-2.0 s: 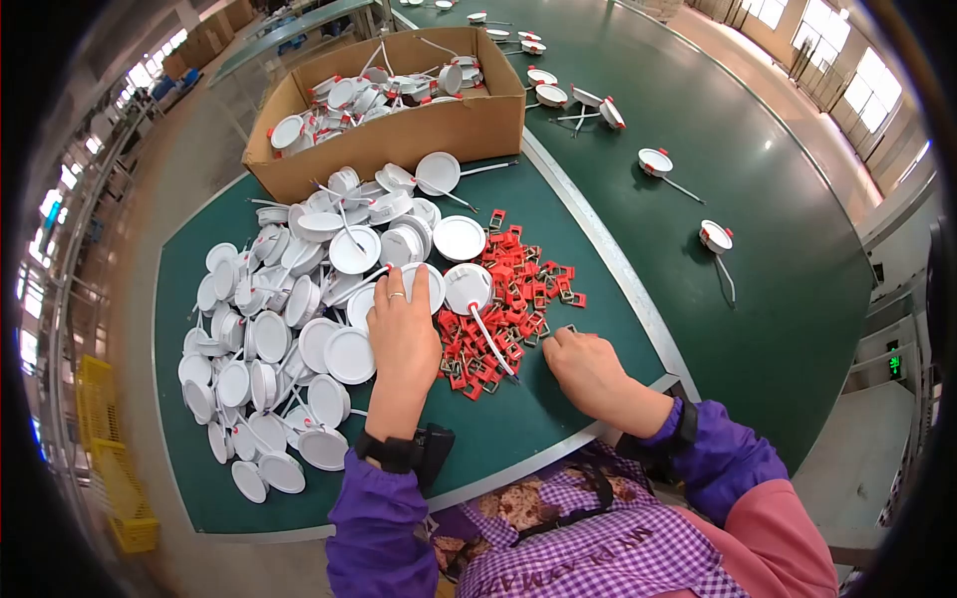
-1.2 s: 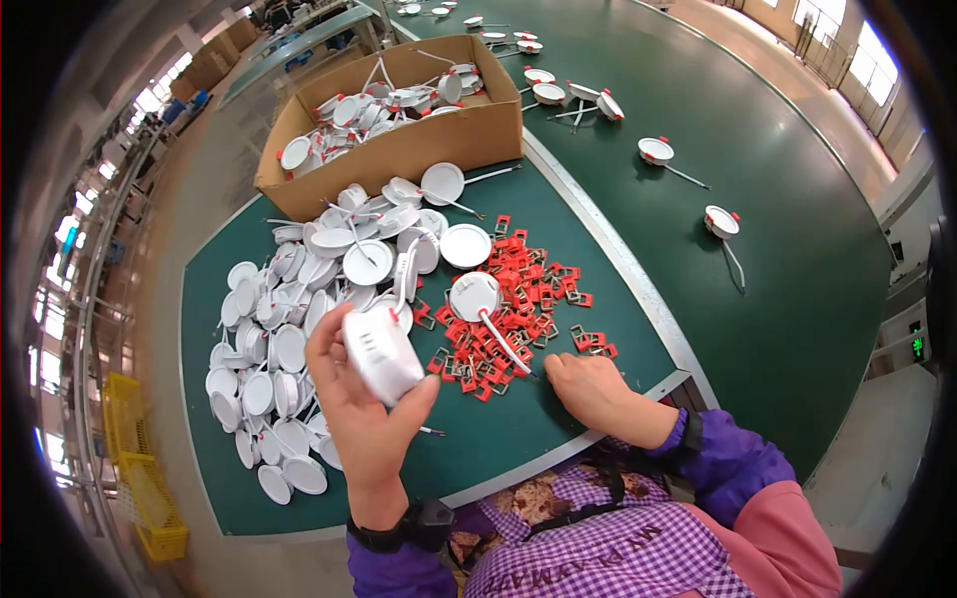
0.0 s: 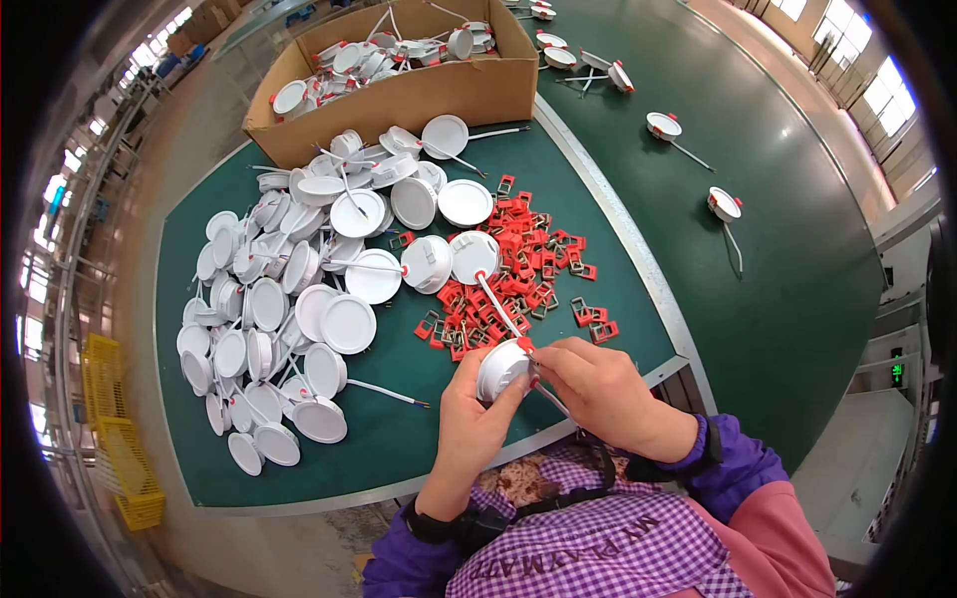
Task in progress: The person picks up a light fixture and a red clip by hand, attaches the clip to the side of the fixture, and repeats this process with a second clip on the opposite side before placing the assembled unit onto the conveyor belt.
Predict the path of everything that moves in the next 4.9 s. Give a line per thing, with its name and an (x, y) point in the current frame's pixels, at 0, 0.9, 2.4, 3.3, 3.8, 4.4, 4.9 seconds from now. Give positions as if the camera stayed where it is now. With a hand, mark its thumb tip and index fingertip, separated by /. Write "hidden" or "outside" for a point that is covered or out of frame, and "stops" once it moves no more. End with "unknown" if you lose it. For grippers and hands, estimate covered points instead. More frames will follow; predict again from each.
white round light fixture: (504, 371) (555, 375) (489, 365) (524, 362) (537, 376) (638, 294) (779, 215)
red spring clip: (525, 347) (531, 368) (447, 387) hidden hidden hidden hidden
red spring clip: hidden hidden (518, 333) (521, 335) (535, 348) hidden hidden
left hand: (525, 375)/(512, 352) (525, 407)/(515, 379) (483, 373)/(463, 350) (503, 375)/(485, 353) (515, 395)/(498, 363) (530, 351)/(502, 294) (421, 288)/(421, 228)
right hand: (547, 374)/(542, 357) (548, 395)/(544, 352) (528, 344)/(530, 330) (529, 365)/(533, 349) (541, 375)/(542, 329) (627, 302)/(624, 283) (600, 284)/(603, 277)

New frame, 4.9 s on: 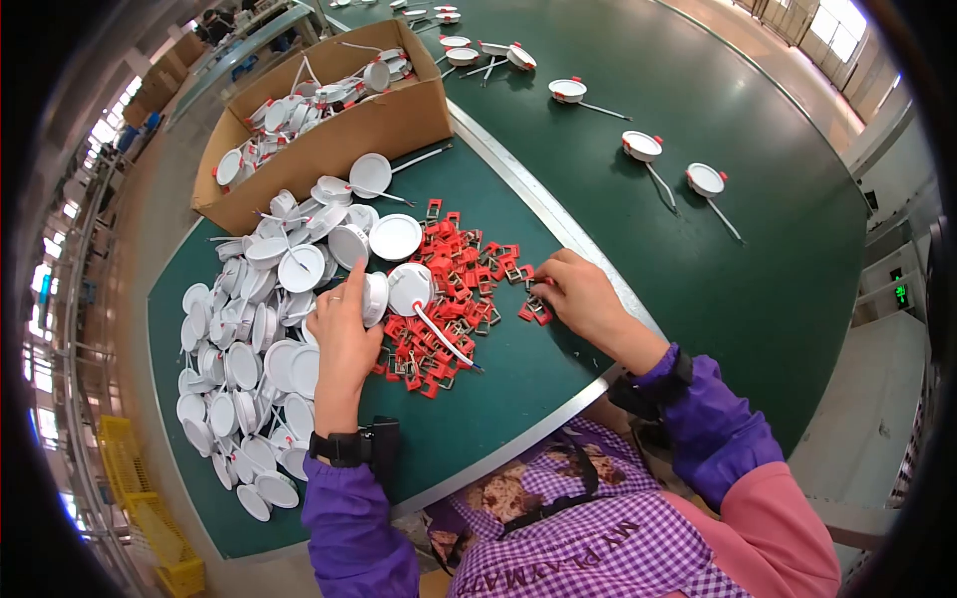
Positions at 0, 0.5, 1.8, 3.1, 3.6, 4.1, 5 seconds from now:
white round light fixture: (369, 298) (341, 349) (442, 380) (442, 412) (453, 421) (430, 410) (441, 408)
red spring clip: hidden (537, 301) (465, 351) (466, 382) (486, 398) hidden hidden
red spring clip: hidden (536, 331) (536, 331) (536, 331) (536, 331) (535, 321) (466, 380)
left hand: (370, 327)/(356, 271) (349, 369)/(334, 339) (458, 390)/(432, 361) (456, 422)/(430, 394) (467, 433)/(445, 403) (410, 412)/(414, 382) (474, 404)/(457, 381)
right hand: (538, 289)/(541, 280) (539, 308)/(537, 294) (486, 379)/(478, 362) (478, 410)/(470, 363) (504, 427)/(489, 380) (537, 337)/(545, 318) (488, 402)/(480, 388)

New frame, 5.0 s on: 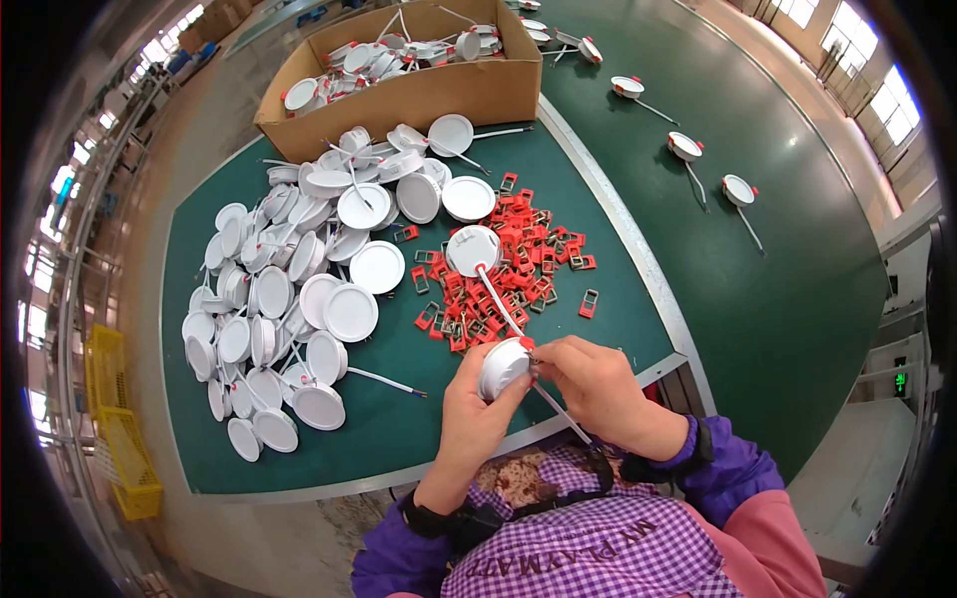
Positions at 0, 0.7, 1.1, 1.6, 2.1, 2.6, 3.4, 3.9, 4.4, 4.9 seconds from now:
white round light fixture: (504, 368) (526, 362) (634, 289) (708, 173) stops
white round light fixture: (473, 250) (473, 250) (473, 250) (477, 250) (443, 264) (486, 342) (485, 349) (495, 374) (433, 357) (484, 356)
red spring clip: (528, 347) (560, 337) hidden hidden hidden hidden hidden hidden hidden hidden
red spring clip: (588, 303) (588, 303) (590, 305) (593, 306) (597, 306) (535, 309) (517, 331) (523, 342) hidden hidden
red spring clip: hidden hidden hidden (583, 262) (583, 262) (583, 262) (583, 262) (583, 262) (579, 269) (527, 317)
left hand: (526, 374)/(513, 349) (552, 378)/(542, 345) (567, 335)/(561, 291) (487, 265)/(456, 225) (438, 265)/(420, 250) (487, 346)/(467, 321) (502, 362)/(484, 331) (504, 389)/(485, 354) (416, 361)/(405, 318) (477, 368)/(460, 335)
right hand: (543, 374)/(541, 357) (573, 365)/(558, 320) (646, 296)/(639, 268) (603, 316)/(598, 302) (615, 314)/(609, 305) (550, 316)/(554, 306) (527, 351)/(529, 333) (528, 365)/(528, 322) (579, 285)/(584, 276) (548, 327)/(543, 311)

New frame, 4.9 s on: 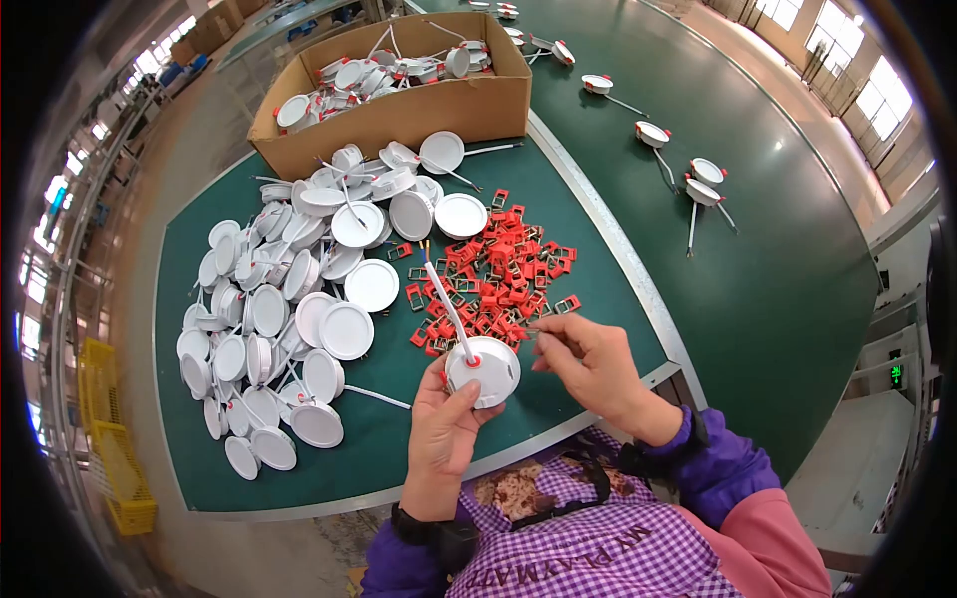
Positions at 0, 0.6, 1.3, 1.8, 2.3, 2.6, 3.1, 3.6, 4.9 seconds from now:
white round light fixture: (481, 371) (476, 367) (480, 380) (558, 320) (675, 213) stops
white round light fixture: (316, 423) (316, 423) (316, 423) (316, 423) (317, 420) (343, 429) (422, 416) (486, 377) (481, 360)
red spring clip: (522, 332) (509, 352) (526, 352) hidden hidden hidden hidden hidden hidden
red spring clip: (567, 305) (567, 305) (567, 305) (566, 305) (565, 305) (561, 326) (571, 332) (567, 336) (509, 342)
left hand: (474, 383)/(456, 350) (488, 381)/(461, 357) (501, 396)/(480, 363) (473, 402)/(447, 358) (334, 409)/(295, 395) (369, 424)/(321, 404) (398, 417)/(413, 380) (473, 380)/(473, 362) (495, 376)/(479, 352)
right hand: (543, 341)/(537, 326) (518, 371)/(517, 361) (532, 378)/(530, 339) (591, 315)/(587, 294) (572, 315)/(575, 308) (564, 332)/(572, 324) (571, 340)/(576, 330) (565, 328)/(570, 319) (513, 363)/(520, 349)

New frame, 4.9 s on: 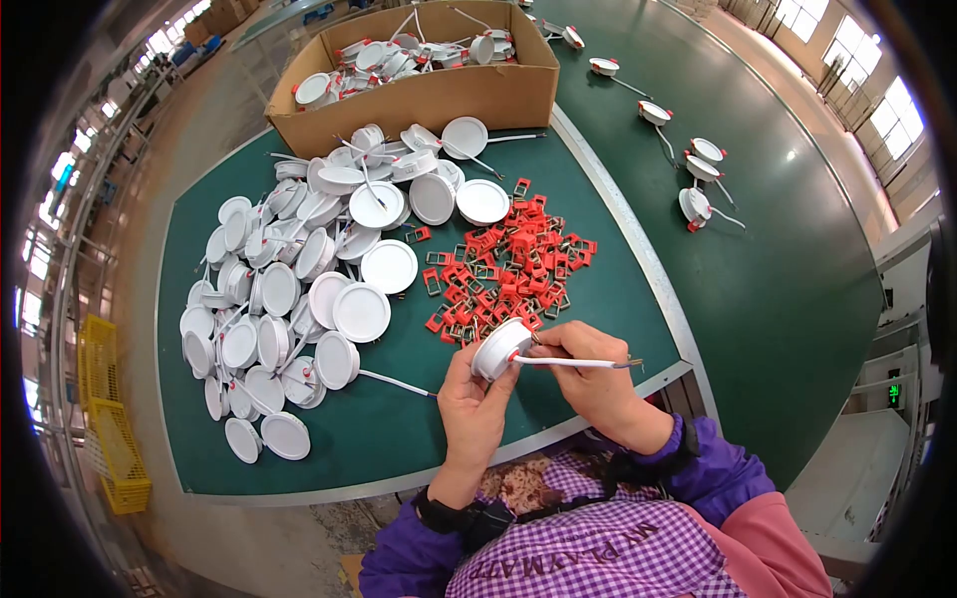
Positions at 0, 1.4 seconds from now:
white round light fixture: (501, 348) (490, 390)
left hand: (515, 365)/(499, 340) (502, 409)/(487, 377)
right hand: (533, 352)/(541, 338) (564, 300)/(558, 284)

